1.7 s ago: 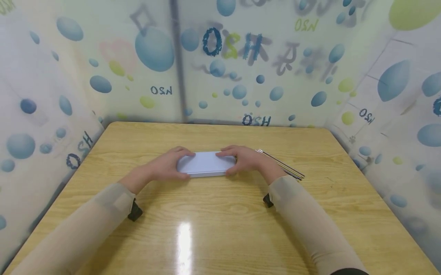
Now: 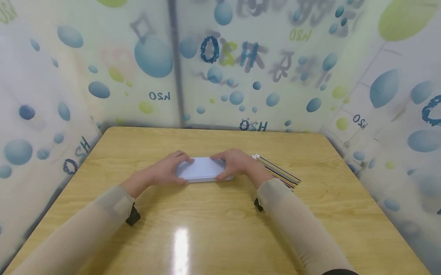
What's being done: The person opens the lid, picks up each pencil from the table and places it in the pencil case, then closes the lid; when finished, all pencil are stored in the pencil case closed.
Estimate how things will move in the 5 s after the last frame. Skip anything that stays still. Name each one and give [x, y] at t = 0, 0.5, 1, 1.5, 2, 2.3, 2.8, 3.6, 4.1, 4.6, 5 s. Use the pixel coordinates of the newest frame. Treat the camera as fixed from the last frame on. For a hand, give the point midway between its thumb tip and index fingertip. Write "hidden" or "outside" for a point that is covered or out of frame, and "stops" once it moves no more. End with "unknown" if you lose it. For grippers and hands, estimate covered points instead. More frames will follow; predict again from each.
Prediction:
left hand: [187, 172] [189, 171] [193, 169] [192, 170] [185, 167] [183, 166] [180, 160] [176, 144] [175, 141] [175, 149] [174, 155]
right hand: [209, 168] [210, 167] [206, 168] [205, 164] [210, 169] [221, 163] [228, 168] [220, 174] stops

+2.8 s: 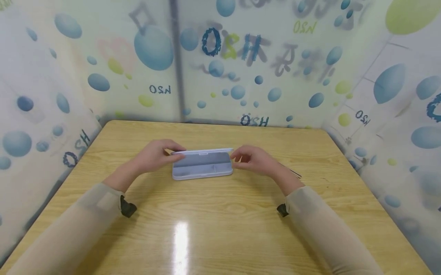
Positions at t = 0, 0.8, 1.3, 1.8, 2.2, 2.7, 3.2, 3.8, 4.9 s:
left hand: [181, 155] [176, 138] [175, 135] [176, 143] [174, 149] [176, 167] stops
right hand: [228, 163] [220, 169] [220, 167] [220, 167] [220, 167] [220, 167] [220, 167] [240, 156] [278, 160]

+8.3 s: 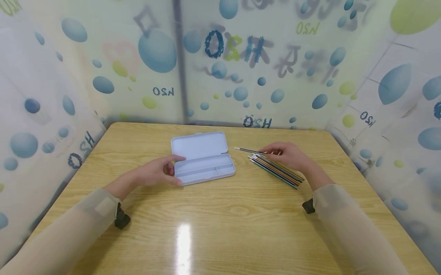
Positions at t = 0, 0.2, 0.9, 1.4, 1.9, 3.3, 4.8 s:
dark blue pencil: [259, 152] [251, 152] [221, 157] [207, 162] [200, 166] [204, 167] [204, 167]
right hand: [259, 154] [250, 154] [222, 158] [210, 161] [202, 164] [256, 160] [277, 162]

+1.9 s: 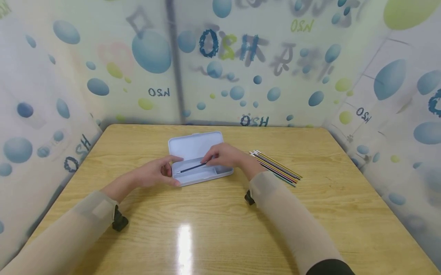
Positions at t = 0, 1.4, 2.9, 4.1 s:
right hand: [200, 164] [254, 159] [275, 160] [277, 160]

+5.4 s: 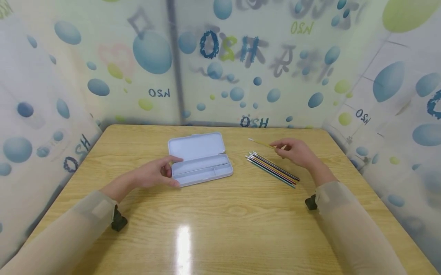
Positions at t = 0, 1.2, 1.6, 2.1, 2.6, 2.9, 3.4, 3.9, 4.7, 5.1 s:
yellow pencil: [271, 147] [215, 160] [206, 163] [198, 166] stops
right hand: [269, 148] [216, 160] [206, 163] [200, 165] [207, 162] [220, 160] [250, 160] [271, 163] [274, 163] [274, 164]

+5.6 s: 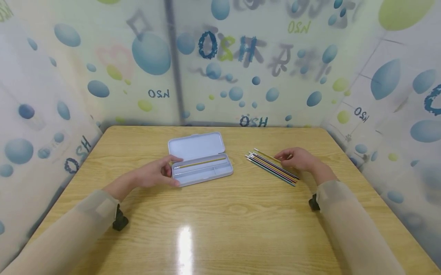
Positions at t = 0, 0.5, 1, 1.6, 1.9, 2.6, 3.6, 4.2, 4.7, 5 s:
yellow pencil: [276, 161] [278, 159] [274, 148] [252, 150] [238, 153] [201, 163] stops
right hand: [274, 161] [276, 160] [274, 150] [253, 151] [238, 153] [209, 161] [213, 160] [249, 156] [267, 156] [269, 159]

